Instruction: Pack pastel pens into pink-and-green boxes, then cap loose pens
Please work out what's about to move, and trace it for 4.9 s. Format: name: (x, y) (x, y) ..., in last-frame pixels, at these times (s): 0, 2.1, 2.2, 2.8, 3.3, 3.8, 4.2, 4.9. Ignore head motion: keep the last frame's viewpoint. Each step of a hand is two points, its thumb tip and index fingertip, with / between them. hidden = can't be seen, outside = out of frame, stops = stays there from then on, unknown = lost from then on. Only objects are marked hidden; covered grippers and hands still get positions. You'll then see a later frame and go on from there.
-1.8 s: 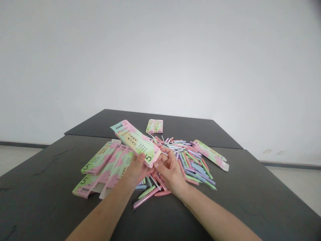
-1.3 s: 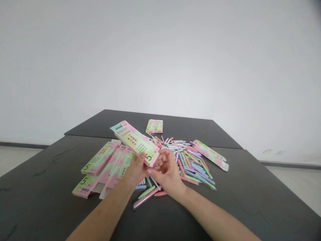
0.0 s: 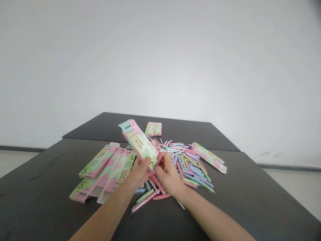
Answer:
pink-and-green pen box: (139, 143) hidden hidden (165, 129) stops
pink-and-green pen box: (208, 157) (208, 157) (208, 157) (208, 157) (207, 153) (171, 146) (157, 150) (151, 160)
left hand: (151, 157)/(154, 149) (150, 156)/(147, 149) (151, 157)/(148, 150) unknown

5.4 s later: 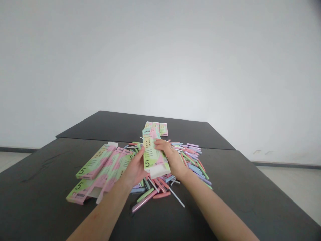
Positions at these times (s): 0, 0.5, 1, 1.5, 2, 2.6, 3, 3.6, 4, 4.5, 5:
pink-and-green pen box: (153, 150) (146, 154) (141, 148) (143, 149) (141, 148) (141, 150) (141, 148) (142, 147) (142, 146) (144, 147) (146, 147)
left hand: (148, 146)/(157, 142) (140, 143)/(154, 142) (135, 144)/(148, 144) (136, 147)/(149, 145) (137, 147)/(148, 144) (132, 142)/(146, 143) (132, 145)/(148, 145) (139, 148)/(149, 144) (135, 148)/(149, 145) (136, 146)/(150, 146) (138, 147)/(153, 146)
right hand: (156, 160)/(154, 149) (152, 168)/(147, 152) (149, 171)/(156, 162) (149, 173)/(157, 164) (151, 171)/(157, 167) (157, 167)/(158, 166) (155, 162)/(159, 163) (158, 159)/(161, 159) (154, 164)/(159, 162) (147, 175)/(156, 155) (150, 172)/(158, 158)

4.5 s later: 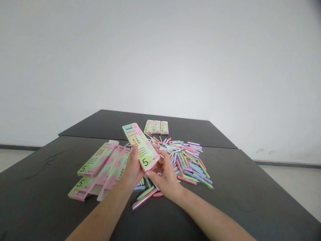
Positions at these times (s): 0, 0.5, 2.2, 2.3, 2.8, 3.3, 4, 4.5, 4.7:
pink-and-green pen box: (141, 146) (143, 146) (172, 128) stops
pink-and-green pen box: (114, 171) (114, 171) (114, 171) (114, 171) (114, 171) (114, 171) (142, 156) (169, 142) (170, 143)
left hand: (136, 145)/(150, 144) (137, 146)/(153, 145) (151, 151)/(150, 150) (152, 152)/(151, 152) (161, 161)/(162, 165) (157, 169)/(162, 167) (158, 171)/(162, 170) unknown
right hand: (146, 174)/(155, 154) (149, 171)/(158, 156) (173, 128)/(173, 128) (172, 129)/(173, 130) (159, 133)/(158, 134) (127, 171)/(112, 174) unknown

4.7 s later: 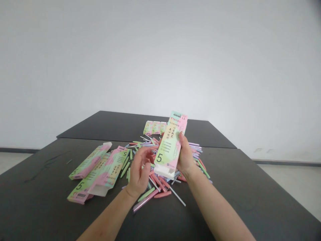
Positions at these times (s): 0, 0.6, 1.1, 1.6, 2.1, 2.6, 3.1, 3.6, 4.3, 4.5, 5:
pink-and-green pen box: (171, 144) (170, 142) (171, 143) (168, 144) (156, 152) (132, 142) (136, 144) (137, 143) (138, 143) (139, 143) (142, 143)
left hand: (149, 163)/(151, 149) (164, 168)/(154, 149) (162, 169)/(153, 152) (155, 165)/(155, 151) (148, 153)/(166, 153) (125, 144)/(143, 140) (130, 146)/(148, 143) unknown
right hand: (179, 133)/(167, 135) (176, 134)/(166, 134) (174, 138)/(165, 137) (171, 137)/(160, 142) (157, 143)/(151, 149) (155, 160)/(153, 159) (152, 159)/(156, 161) (154, 158)/(158, 159) (153, 160)/(159, 160) (152, 162)/(158, 160) (146, 168)/(160, 159)

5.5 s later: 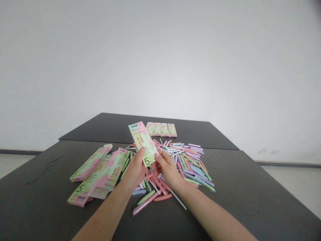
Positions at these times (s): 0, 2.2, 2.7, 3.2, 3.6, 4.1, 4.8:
pink-and-green pen box: (143, 144) (148, 128) stops
pink-and-green pen box: (111, 171) hidden (126, 157) (156, 157) (154, 153) (148, 148) (154, 152)
left hand: (148, 148)/(155, 148) (147, 157)/(147, 155) (138, 158)/(139, 155) (146, 149)/(166, 157) (140, 155)/(166, 160) (132, 157)/(159, 154) (138, 155)/(163, 162)

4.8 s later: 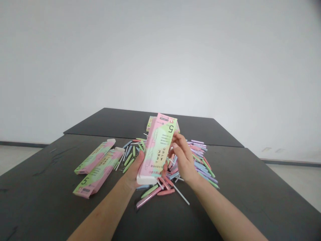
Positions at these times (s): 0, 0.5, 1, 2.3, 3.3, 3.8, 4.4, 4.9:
pink-and-green pen box: (159, 148) (158, 148) (141, 145) (137, 143) stops
left hand: (142, 150)/(167, 157) (148, 149)/(162, 155) (154, 154)/(151, 137) (134, 148)/(150, 141) (137, 150)/(150, 139) (138, 150)/(151, 139) (140, 151)/(154, 140) (144, 154)/(157, 148)
right hand: (173, 145)/(170, 135) (179, 135)/(178, 135) (160, 149)/(160, 146) (160, 150)/(160, 153) (152, 163)/(159, 160) (159, 153)/(161, 155) (158, 154)/(163, 151) (158, 155)/(164, 151)

